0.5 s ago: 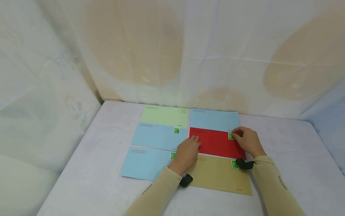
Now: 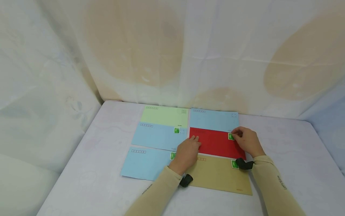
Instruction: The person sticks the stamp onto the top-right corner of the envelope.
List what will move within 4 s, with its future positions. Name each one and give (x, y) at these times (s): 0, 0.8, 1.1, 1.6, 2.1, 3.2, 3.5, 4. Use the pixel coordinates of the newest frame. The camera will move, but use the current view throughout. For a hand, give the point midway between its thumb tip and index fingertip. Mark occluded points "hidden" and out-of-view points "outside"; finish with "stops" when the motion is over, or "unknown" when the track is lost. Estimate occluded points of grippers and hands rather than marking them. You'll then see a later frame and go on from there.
right hand: (235, 135) (235, 134) (236, 133) (238, 132) (242, 133) (258, 136) (263, 137) unknown

